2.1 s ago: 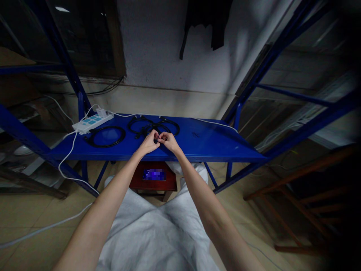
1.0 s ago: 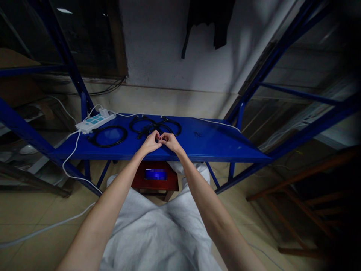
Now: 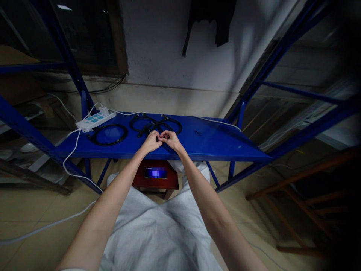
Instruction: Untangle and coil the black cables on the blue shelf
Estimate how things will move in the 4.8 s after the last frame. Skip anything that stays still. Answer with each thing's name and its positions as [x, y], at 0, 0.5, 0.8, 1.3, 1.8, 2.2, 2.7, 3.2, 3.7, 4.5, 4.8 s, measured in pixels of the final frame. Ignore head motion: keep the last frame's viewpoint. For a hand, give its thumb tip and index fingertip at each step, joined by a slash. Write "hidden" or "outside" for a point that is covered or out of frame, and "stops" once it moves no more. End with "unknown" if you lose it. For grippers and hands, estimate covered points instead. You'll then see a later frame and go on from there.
right hand: [158, 139]/[161, 138] [160, 140]/[160, 137] [161, 142]/[160, 137] [160, 140]/[160, 137] [159, 139]/[161, 138] [160, 137]/[161, 137] [160, 138]/[161, 136] [161, 139]/[160, 134] [161, 140]/[160, 131] [161, 139]/[161, 130] [160, 138]/[159, 133]

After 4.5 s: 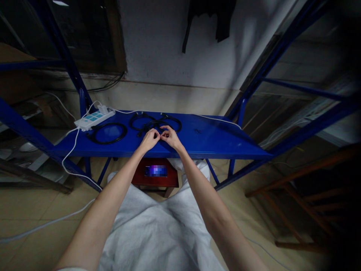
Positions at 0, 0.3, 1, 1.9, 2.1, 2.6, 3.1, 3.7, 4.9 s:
right hand: [160, 137]/[160, 129] [159, 136]/[158, 131] [160, 135]/[161, 135] [161, 133]/[164, 134] [161, 132]/[164, 133] [162, 131]/[165, 132] [162, 130]/[165, 132] [164, 129]/[166, 131] [210, 130]/[211, 127]

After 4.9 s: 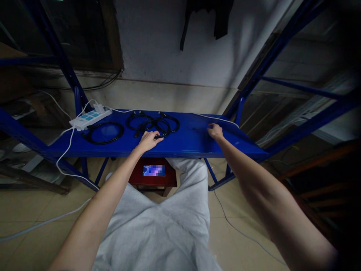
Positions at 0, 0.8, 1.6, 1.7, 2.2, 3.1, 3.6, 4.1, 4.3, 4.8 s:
coiled black cable with loose plug end: [155, 129] [155, 130] [141, 125] [138, 120] [170, 130] [191, 124] [187, 124] [194, 104] [175, 95] [143, 124]
left hand: [163, 138]/[160, 137] [163, 144]/[158, 143] [148, 138]/[142, 138] [145, 133]/[139, 133] [174, 144]/[167, 143] [199, 129]/[195, 127] [191, 131]/[196, 128] [193, 111]/[194, 112] [172, 105]/[173, 105] [146, 134]/[148, 136]
right hand: [209, 129]/[209, 126] [213, 134]/[214, 132] [214, 133]/[214, 132] [214, 133]/[214, 132] [214, 134]/[214, 132] [211, 131]/[208, 126] stops

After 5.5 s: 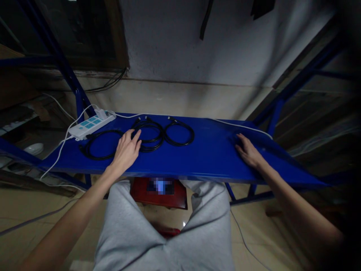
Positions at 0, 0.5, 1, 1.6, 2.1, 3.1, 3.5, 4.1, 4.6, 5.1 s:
large coiled black cable: [105, 145] [105, 145] [106, 143] [104, 135] [151, 123] [165, 142] [160, 141] [161, 142] [154, 142] [154, 142]
left hand: [142, 142]/[142, 131] [128, 143]/[128, 133] [111, 158]/[110, 155] [105, 137]/[102, 138] [153, 145]/[151, 145] [149, 148]/[157, 147] [145, 147]/[157, 143] [143, 150]/[156, 145] [167, 157]/[168, 149] [164, 155]/[161, 153]
right hand: [236, 145]/[236, 135] [226, 143]/[223, 136] [219, 134]/[226, 124] [224, 133]/[230, 127] [213, 137]/[212, 129] [188, 136]/[187, 142] [181, 134]/[183, 142] [185, 138]/[183, 139] [174, 144]/[171, 141] [173, 148]/[171, 143]

